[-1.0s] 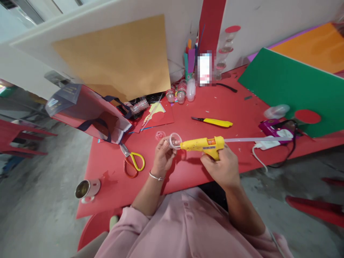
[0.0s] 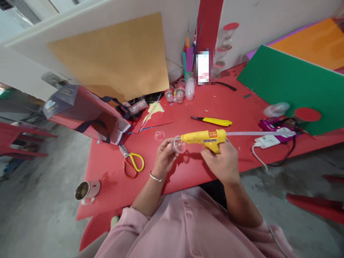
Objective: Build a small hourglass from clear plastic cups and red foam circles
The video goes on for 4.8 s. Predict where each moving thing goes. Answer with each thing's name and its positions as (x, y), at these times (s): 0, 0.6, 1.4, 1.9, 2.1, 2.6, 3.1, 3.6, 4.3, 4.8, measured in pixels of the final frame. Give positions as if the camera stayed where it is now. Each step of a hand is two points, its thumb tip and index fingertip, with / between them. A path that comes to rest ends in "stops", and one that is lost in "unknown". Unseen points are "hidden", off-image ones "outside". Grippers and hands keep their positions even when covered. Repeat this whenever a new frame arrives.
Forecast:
yellow hot glue gun: (206, 137) (208, 136) (208, 138) (208, 142) (208, 140) (206, 143) (206, 143) (204, 146) (206, 140) (207, 138)
small clear plastic cup: (179, 145) (178, 145) (172, 143) (169, 141) (170, 142) (170, 141) (171, 141) (173, 141) (177, 145) (179, 146)
left hand: (172, 144)/(175, 141) (170, 145)/(174, 141) (165, 141)/(172, 139) (162, 137)/(169, 138) (163, 140)/(170, 138) (164, 140)/(170, 138) (164, 139)/(169, 137) (167, 141)/(171, 138) (172, 145)/(175, 139) (173, 145)/(176, 140)

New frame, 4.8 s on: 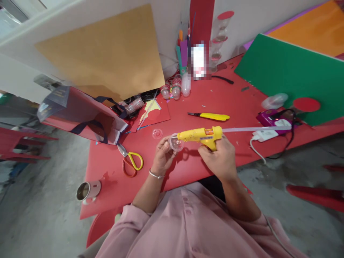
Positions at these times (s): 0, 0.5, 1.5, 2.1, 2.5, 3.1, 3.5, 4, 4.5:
yellow hot glue gun: (203, 134) (201, 138) (211, 137) (214, 134) (213, 134) (213, 135) (208, 134) stops
left hand: (169, 142)/(172, 137) (167, 142)/(173, 136) (175, 147)/(168, 139) (182, 148)/(181, 141) (182, 148)/(181, 141) (182, 148)/(180, 141) (181, 149)/(180, 142) (160, 144)/(157, 133) (149, 140)/(154, 134)
right hand: (205, 146)/(205, 145) (203, 146)/(203, 144) (211, 142)/(217, 150) (215, 138)/(217, 143) (213, 138)/(216, 142) (213, 139)/(216, 140) (210, 141)/(217, 137) (174, 133)/(169, 124) (171, 133)/(167, 123)

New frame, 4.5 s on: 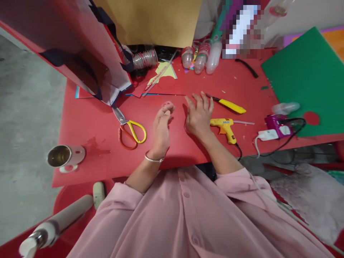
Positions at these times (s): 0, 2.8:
left hand: (168, 111)/(173, 105) (215, 113)/(213, 95)

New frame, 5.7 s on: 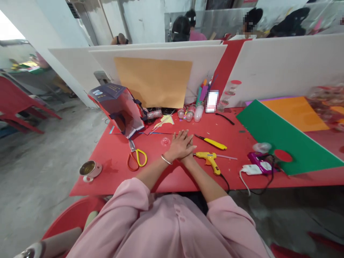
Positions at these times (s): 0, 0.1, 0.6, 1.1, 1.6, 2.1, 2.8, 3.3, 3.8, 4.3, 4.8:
yellow hot glue gun: (208, 157) (208, 157) (208, 157) (208, 157) (208, 157) (208, 157) (208, 156) (208, 155) (212, 148) stops
yellow utility knife: (212, 142) (212, 142) (212, 142) (212, 142) (212, 142) (209, 141) (208, 134) stops

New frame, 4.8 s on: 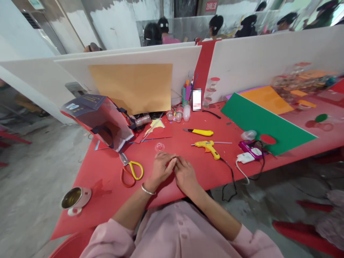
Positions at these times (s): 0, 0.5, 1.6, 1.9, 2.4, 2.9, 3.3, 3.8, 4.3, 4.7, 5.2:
left hand: (174, 159)/(177, 156) (173, 158)/(175, 150) (174, 158)/(176, 152) (174, 158)/(176, 152) (164, 154)/(167, 147) (158, 149)/(161, 145) (158, 149)/(161, 145) (160, 149)/(162, 145) stops
right hand: (176, 169)/(171, 162) (175, 169)/(170, 161) (174, 169)/(170, 163) (174, 169)/(170, 162) (173, 162)/(171, 156) (173, 158)/(171, 152) (172, 162)/(171, 157) (170, 163)/(173, 164) (171, 159)/(172, 159) (171, 160)/(173, 160) (168, 162)/(172, 160)

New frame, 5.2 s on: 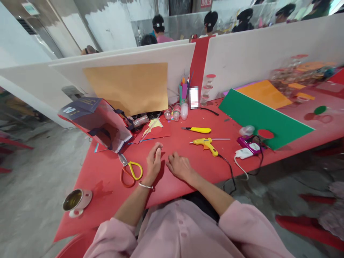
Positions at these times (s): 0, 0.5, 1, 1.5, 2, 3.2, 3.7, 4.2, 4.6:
left hand: (159, 150)/(161, 145) (187, 164)/(188, 152) (179, 157)/(186, 149) (176, 156)/(182, 150) (175, 155)/(180, 147) (179, 159)/(181, 151) (156, 143)/(162, 138) (158, 149)/(163, 145) (156, 147)/(162, 145)
right hand: (166, 162)/(171, 159) (186, 167)/(185, 157) (191, 168)/(188, 161) (190, 169)/(186, 164) (189, 170)/(185, 167) (188, 170)/(184, 167) (166, 162)/(164, 160) (165, 153)/(166, 151) (164, 155)/(165, 153)

